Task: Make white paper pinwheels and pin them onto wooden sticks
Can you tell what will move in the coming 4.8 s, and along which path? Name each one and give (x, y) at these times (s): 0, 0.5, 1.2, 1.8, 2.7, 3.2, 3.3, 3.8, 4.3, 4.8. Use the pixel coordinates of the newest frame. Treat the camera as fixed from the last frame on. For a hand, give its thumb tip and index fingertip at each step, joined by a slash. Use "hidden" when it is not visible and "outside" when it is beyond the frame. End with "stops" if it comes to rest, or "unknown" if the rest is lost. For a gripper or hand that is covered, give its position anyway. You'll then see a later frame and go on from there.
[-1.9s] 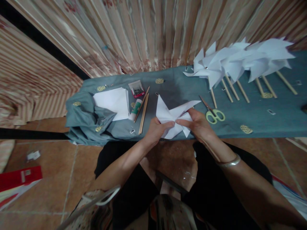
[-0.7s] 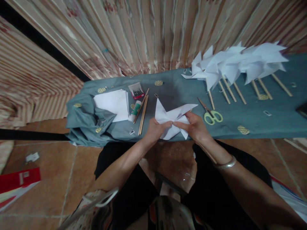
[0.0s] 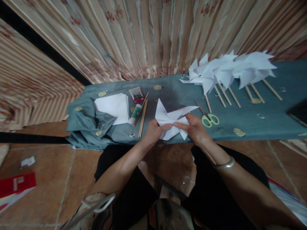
white paper pinwheel without a stick: (173, 121) (170, 121) (166, 114) (167, 112) (170, 112) (167, 113) stops
left hand: (175, 126)/(171, 121) (172, 123)/(170, 121) (167, 117)/(166, 115) (168, 115)/(166, 112) (170, 116)/(169, 114) (168, 116)/(167, 113) (167, 116)/(166, 113) (166, 114)/(163, 112) stops
right hand: (172, 124)/(175, 117) (171, 122)/(174, 117) (166, 116)/(171, 114) (167, 113)/(171, 112) (170, 114)/(175, 111) (168, 116)/(173, 112) (167, 116)/(172, 113) (165, 115)/(170, 113) stops

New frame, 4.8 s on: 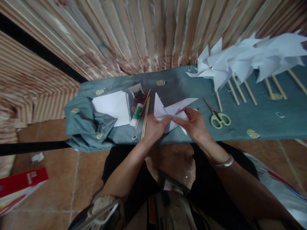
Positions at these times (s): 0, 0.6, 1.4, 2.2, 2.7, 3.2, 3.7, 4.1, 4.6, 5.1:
white paper pinwheel without a stick: (171, 116) (142, 95) (134, 98) (177, 117) stops
left hand: (172, 114)/(169, 112) (144, 95)/(137, 90) (134, 100)/(128, 97) (180, 118)/(174, 115) (177, 118)/(173, 114) (178, 118)/(174, 114) (176, 117)/(173, 114) (178, 119)/(174, 115) (177, 120)/(174, 116) (176, 121)/(173, 115)
right hand: (171, 117)/(175, 113) (192, 102)/(189, 98) (175, 136)/(167, 131) (177, 120)/(179, 113) (174, 121)/(177, 115) (178, 121)/(180, 110) stops

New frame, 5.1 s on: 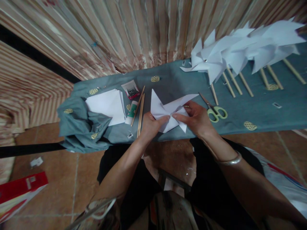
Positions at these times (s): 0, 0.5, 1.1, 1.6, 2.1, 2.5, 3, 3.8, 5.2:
white paper pinwheel without a stick: (171, 114) (171, 115) (169, 112) (163, 108) (165, 107) stops
left hand: (171, 117)/(168, 112) (173, 117)/(169, 113) (169, 113)/(166, 109) (163, 108)/(160, 105) (166, 108)/(162, 106) (167, 108)/(162, 103) (167, 108)/(163, 105) (166, 106)/(163, 102) (170, 108)/(166, 106)
right hand: (171, 115)/(175, 107) (171, 114)/(175, 107) (175, 110)/(177, 105) (179, 122)/(171, 119) (174, 118)/(173, 118) (175, 116)/(176, 118) (175, 116)/(175, 117) (171, 117)/(173, 118) (176, 113)/(178, 115)

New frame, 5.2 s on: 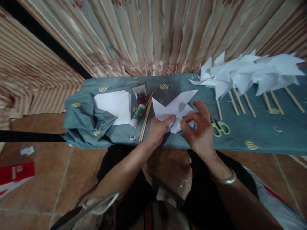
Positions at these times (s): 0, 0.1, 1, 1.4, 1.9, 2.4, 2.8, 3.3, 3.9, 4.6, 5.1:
white paper pinwheel without a stick: (175, 114) (175, 114) (175, 114) (171, 113) (162, 113) (164, 109) (164, 108) (163, 106) (164, 106) (148, 104) (95, 96)
left hand: (178, 117)/(173, 114) (177, 117)/(173, 114) (177, 116)/(172, 112) (172, 115)/(167, 111) (163, 115)/(158, 112) (165, 111)/(159, 107) (165, 110)/(161, 106) (164, 108)/(160, 105) (165, 108)/(161, 104) (149, 104)/(144, 102) (95, 97)/(87, 93)
right hand: (182, 122)/(183, 124) (183, 122)/(183, 124) (182, 122)/(183, 124) (184, 122)/(185, 120) (182, 121)/(182, 118) (168, 116)/(170, 117) (169, 114)/(172, 115) (168, 112)/(170, 115) (169, 112)/(170, 115) (177, 112)/(178, 107) (153, 110)/(150, 110)

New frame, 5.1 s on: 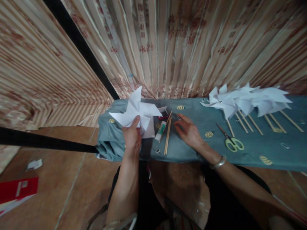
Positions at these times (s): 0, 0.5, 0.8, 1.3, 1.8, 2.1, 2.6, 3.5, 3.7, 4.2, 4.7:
white paper pinwheel without a stick: (139, 114) (138, 114) (140, 114) (141, 114) (142, 114) (142, 114) (141, 114) (167, 117) (173, 117) (182, 120) (185, 122)
left hand: (140, 116)/(132, 112) (139, 114)/(132, 111) (141, 114)/(136, 112) (143, 115)/(136, 113) (143, 116)/(136, 112) (144, 116)/(137, 113) (144, 115)/(137, 113) (169, 118)/(161, 113) (175, 118)/(167, 114) (183, 120)/(177, 119) (186, 124)/(181, 123)
right hand: (177, 126)/(173, 125) (166, 115)/(164, 115) (164, 115)/(161, 114) (162, 117)/(161, 113) (162, 117)/(161, 113) (162, 118)/(159, 112) (161, 116)/(159, 114) (196, 134)/(194, 135) (201, 133)/(198, 134) (198, 134)/(195, 134) (201, 136)/(197, 137)

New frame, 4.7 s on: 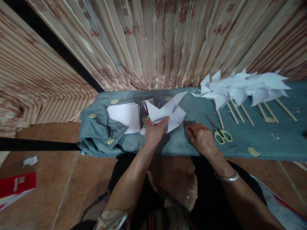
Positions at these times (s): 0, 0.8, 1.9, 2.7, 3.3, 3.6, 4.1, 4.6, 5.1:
white paper pinwheel without a stick: (168, 115) (186, 121) (184, 121) (186, 123) (186, 124) (187, 126) (191, 130) stops
small metal thumbtack: (185, 127) (189, 125) (187, 125) (189, 127) (189, 128) (191, 130) hidden hidden hidden
left hand: (169, 117)/(165, 116) (186, 123)/(184, 121) (187, 124)/(185, 123) (192, 127)/(185, 123) (191, 127)/(185, 123) (191, 130)/(185, 127) (195, 135)/(189, 131) (194, 135)/(190, 131) (192, 132)/(188, 129)
right hand: (187, 129)/(184, 130) (191, 127)/(190, 128) (190, 126)/(189, 127) (191, 128)/(190, 129) (190, 129)/(196, 118) (191, 131)/(200, 111) (195, 135)/(198, 116) (195, 136)/(195, 119) (192, 133)/(194, 120)

